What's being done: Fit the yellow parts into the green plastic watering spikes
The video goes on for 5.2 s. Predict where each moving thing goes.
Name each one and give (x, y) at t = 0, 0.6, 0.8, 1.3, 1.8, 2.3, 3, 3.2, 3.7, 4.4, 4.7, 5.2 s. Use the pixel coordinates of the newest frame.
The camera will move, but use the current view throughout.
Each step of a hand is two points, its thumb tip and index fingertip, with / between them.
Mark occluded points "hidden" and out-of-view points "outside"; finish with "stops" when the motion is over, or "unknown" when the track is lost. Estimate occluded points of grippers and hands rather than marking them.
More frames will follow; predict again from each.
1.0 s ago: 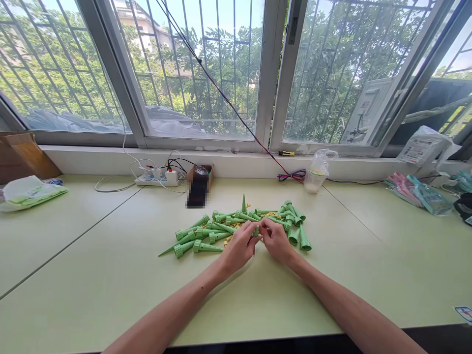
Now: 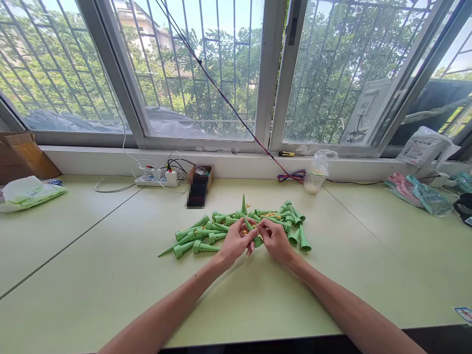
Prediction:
right hand: (258, 226)/(260, 236) (257, 226)/(260, 235) (257, 226)/(260, 235) (258, 226)/(259, 234) (257, 225)/(259, 233) (259, 223)/(262, 232) (258, 224)/(263, 234) (258, 225)/(262, 234) (257, 225)/(262, 234) (257, 225)/(261, 234) (257, 224)/(259, 233) (256, 224)/(254, 221)

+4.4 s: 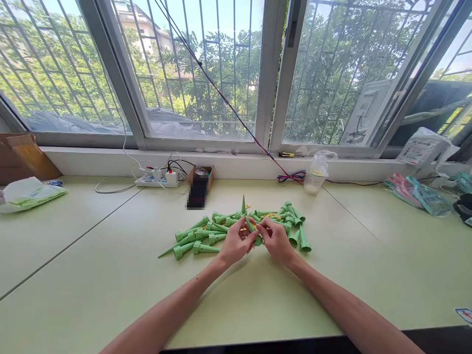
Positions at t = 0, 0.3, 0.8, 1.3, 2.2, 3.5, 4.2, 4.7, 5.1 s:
green plastic watering spike: (253, 230) (253, 230) (248, 225) (245, 222) (256, 219) (256, 224) (254, 227) (253, 225) (253, 223)
small yellow valve part: hidden hidden (254, 224) (251, 220) (254, 226) (255, 230) (256, 235) (255, 233) (254, 231)
left hand: (262, 230)/(257, 227) (262, 229)/(257, 227) (257, 224)/(254, 222) (253, 220)/(249, 218) (256, 222)/(255, 221) (255, 229)/(249, 241) (255, 234)/(252, 245) (256, 232)/(247, 245) (258, 229)/(252, 239)
right hand: (257, 225)/(261, 235) (257, 225)/(259, 233) (256, 225)/(254, 222) (252, 230)/(253, 218) (264, 216)/(259, 226) (260, 222)/(258, 230) (260, 223)/(264, 236) (257, 225)/(258, 235) (257, 226)/(254, 231)

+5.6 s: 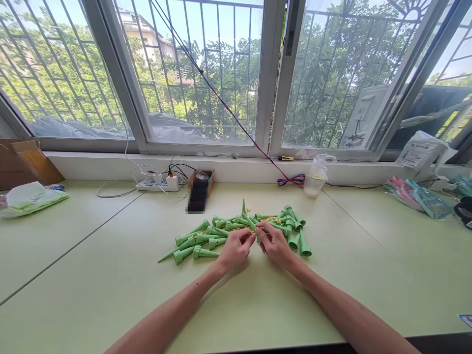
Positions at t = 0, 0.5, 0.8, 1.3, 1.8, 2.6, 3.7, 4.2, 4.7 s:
green plastic watering spike: (253, 227) (254, 228) (253, 228) (254, 228) (255, 225) (257, 226) (255, 226) (256, 227) (255, 238)
small yellow valve part: (254, 234) (255, 236) (255, 236) (255, 235) (255, 232) (255, 235) (257, 236) (260, 237) (259, 243)
left hand: (258, 235)/(248, 246) (256, 237)/(249, 248) (259, 234)/(254, 244) (258, 230)/(254, 242) (257, 230)/(251, 244) (257, 237)/(255, 248) (263, 238)/(256, 247) (260, 238)/(255, 247) (255, 245)/(252, 254)

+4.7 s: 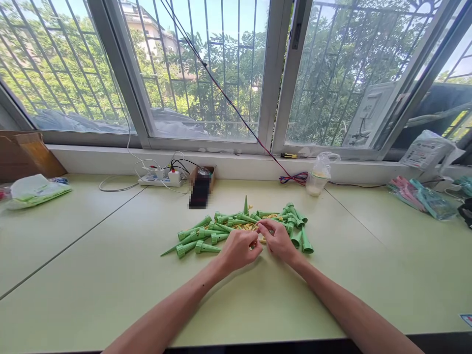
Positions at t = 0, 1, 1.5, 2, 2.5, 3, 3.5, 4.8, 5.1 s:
green plastic watering spike: (257, 234) (256, 255) (253, 255) (253, 255) (253, 255) (253, 255) (253, 255) (256, 260) (258, 263)
small yellow valve part: (261, 239) (261, 249) (259, 253) (259, 253) (259, 253) (259, 253) (259, 253) hidden hidden
left hand: (256, 242)/(253, 250) (257, 244)/(252, 253) (248, 223)/(249, 227) (244, 223)/(249, 222) (246, 223)/(251, 223) (249, 224)/(254, 223) (254, 226)/(253, 235) (268, 251)/(256, 250) (270, 256)/(257, 254)
right hand: (259, 225)/(256, 228) (267, 218)/(264, 222) (263, 221)/(260, 224) (257, 236)/(246, 235) (258, 240)/(246, 238) (257, 239)/(251, 243) (259, 227)/(256, 231) (266, 221)/(265, 222) (267, 220)/(266, 222)

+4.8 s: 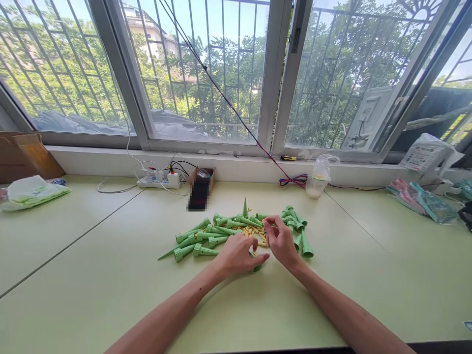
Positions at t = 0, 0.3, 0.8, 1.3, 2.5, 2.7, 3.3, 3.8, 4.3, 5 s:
green plastic watering spike: (255, 264) (257, 266) (257, 254) (251, 232) (249, 228) (249, 227) stops
small yellow screw part: (264, 222) (265, 222) (265, 221) (264, 222) (259, 227) stops
left hand: (267, 254)/(256, 253) (269, 259)/(257, 258) (270, 259)/(259, 256) (259, 236)/(259, 226) (253, 231)/(260, 223) (252, 230)/(259, 223) (248, 228)/(258, 224) (250, 229)/(260, 225) stops
right hand: (266, 223)/(264, 225) (266, 222)/(265, 224) (267, 222)/(266, 224) (266, 222)/(264, 223) (261, 227)/(259, 228) (261, 227)/(259, 228) (258, 230)/(257, 230) (258, 231)/(257, 232) (258, 231)/(257, 232) (258, 229)/(260, 241)

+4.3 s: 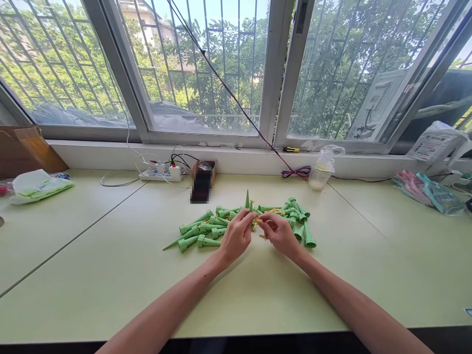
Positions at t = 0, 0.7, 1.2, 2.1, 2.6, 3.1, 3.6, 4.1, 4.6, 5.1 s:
right hand: (259, 222)/(258, 223) (259, 219)/(262, 232) (258, 222)/(257, 225) (258, 221)/(257, 229) (257, 223)/(259, 233) (257, 223)/(259, 233) (256, 225)/(255, 227) (257, 224)/(263, 236) stops

